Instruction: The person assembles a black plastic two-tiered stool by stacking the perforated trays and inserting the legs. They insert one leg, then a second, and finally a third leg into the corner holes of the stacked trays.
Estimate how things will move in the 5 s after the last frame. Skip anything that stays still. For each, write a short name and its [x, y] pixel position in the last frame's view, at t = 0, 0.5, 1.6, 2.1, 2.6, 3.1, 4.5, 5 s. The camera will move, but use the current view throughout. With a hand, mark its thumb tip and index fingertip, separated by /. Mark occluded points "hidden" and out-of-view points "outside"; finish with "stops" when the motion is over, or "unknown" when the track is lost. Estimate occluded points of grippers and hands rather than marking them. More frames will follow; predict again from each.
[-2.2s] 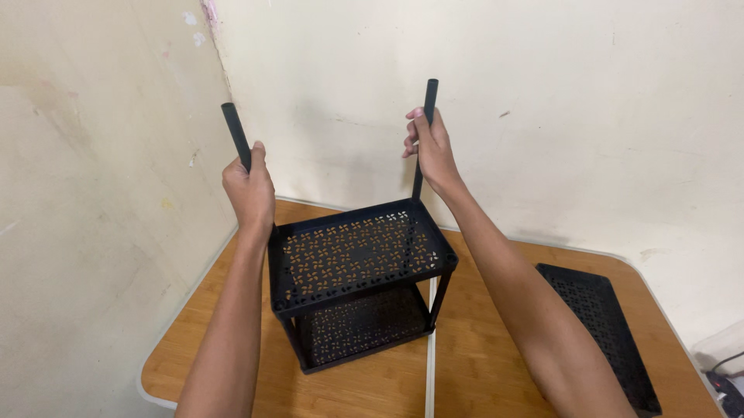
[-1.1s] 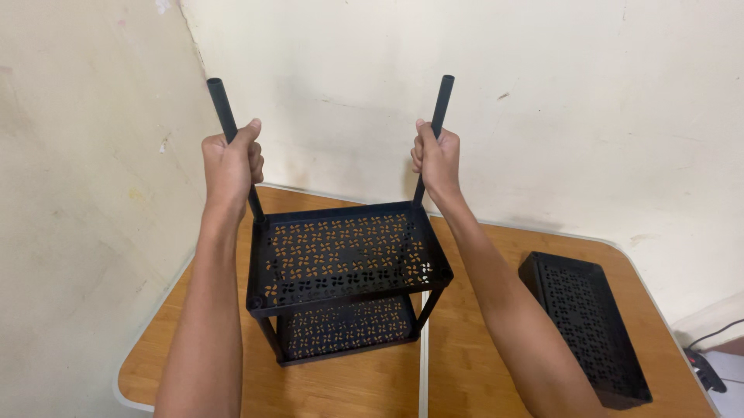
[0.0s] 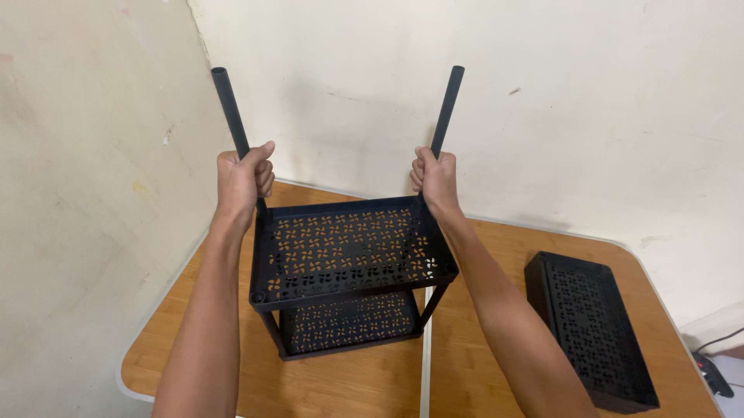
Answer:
black plastic tube leg: [242, 144] [241, 128] [253, 145] stops
black plastic tube leg: [439, 135] [431, 117] [434, 122] stops
black plastic tube leg: hidden hidden hidden hidden [599, 347] [599, 347] [518, 251] [562, 199]
black perforated plastic tray: [592, 327] [592, 327] [592, 327] [592, 327] [598, 354] [567, 339] [505, 286] [501, 281]
left hand: [268, 143]/[248, 174] [255, 126]/[258, 160] [295, 161]/[268, 152] [511, 230]/[514, 217] [567, 319]/[561, 297] [531, 316]/[525, 292] [475, 265]/[481, 246] [455, 218]/[470, 191]
right hand: [420, 147]/[431, 172] [421, 132]/[415, 143] [455, 163]/[453, 149] [581, 240]/[576, 225] [617, 340]/[623, 315] [585, 333]/[593, 311] [492, 259]/[498, 251] [498, 187]/[480, 195]

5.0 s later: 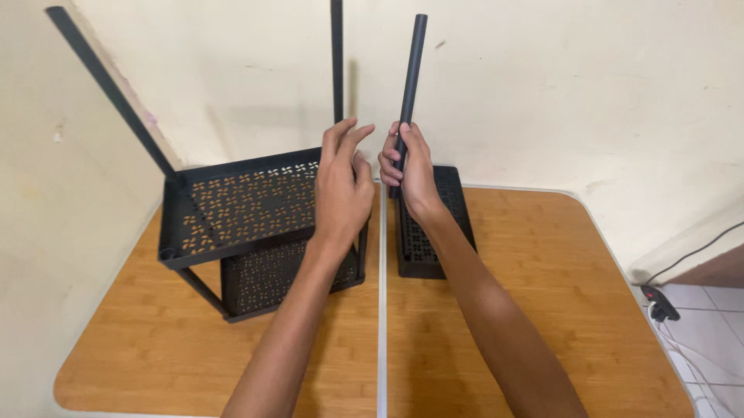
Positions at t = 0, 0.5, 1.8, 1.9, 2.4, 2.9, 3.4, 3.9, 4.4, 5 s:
black two-tier perforated tray stand: [265, 230] [267, 225] [264, 216] [264, 215] [261, 221] [265, 217] stops
black plastic tube leg: [408, 107] [309, 136] [307, 131] [306, 129] [310, 151] [309, 157] [312, 152] [319, 156] [312, 152] [307, 155]
left hand: [357, 157]/[369, 127] [276, 191]/[270, 191] [272, 175]/[267, 178] [273, 177]/[267, 179] [272, 180]/[263, 180] [282, 186]/[264, 164] [284, 188]/[264, 165] [281, 186]/[264, 166] stops
right hand: [406, 124]/[389, 134] [353, 131]/[342, 157] [360, 117]/[354, 155] [355, 117]/[352, 155] [333, 143]/[351, 177] [334, 145]/[332, 161] [337, 125]/[340, 163] [342, 123]/[342, 139] [333, 126]/[356, 160] [340, 125]/[342, 167]

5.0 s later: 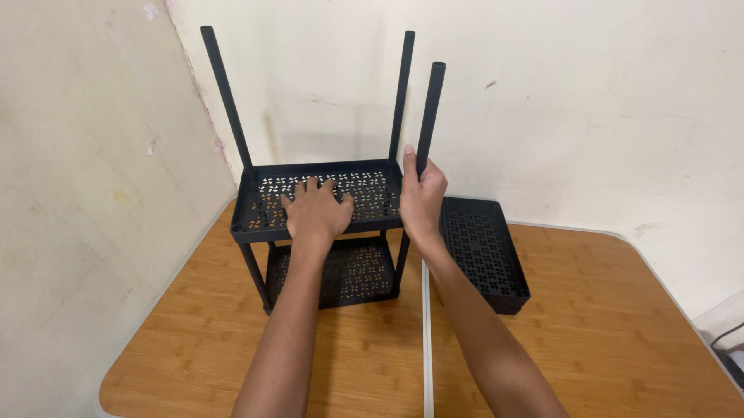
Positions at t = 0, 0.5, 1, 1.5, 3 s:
right hand: [408, 148]/[406, 183] [411, 151]/[407, 173] [410, 161]/[428, 183] [402, 169]/[406, 175] [400, 150]/[408, 181]

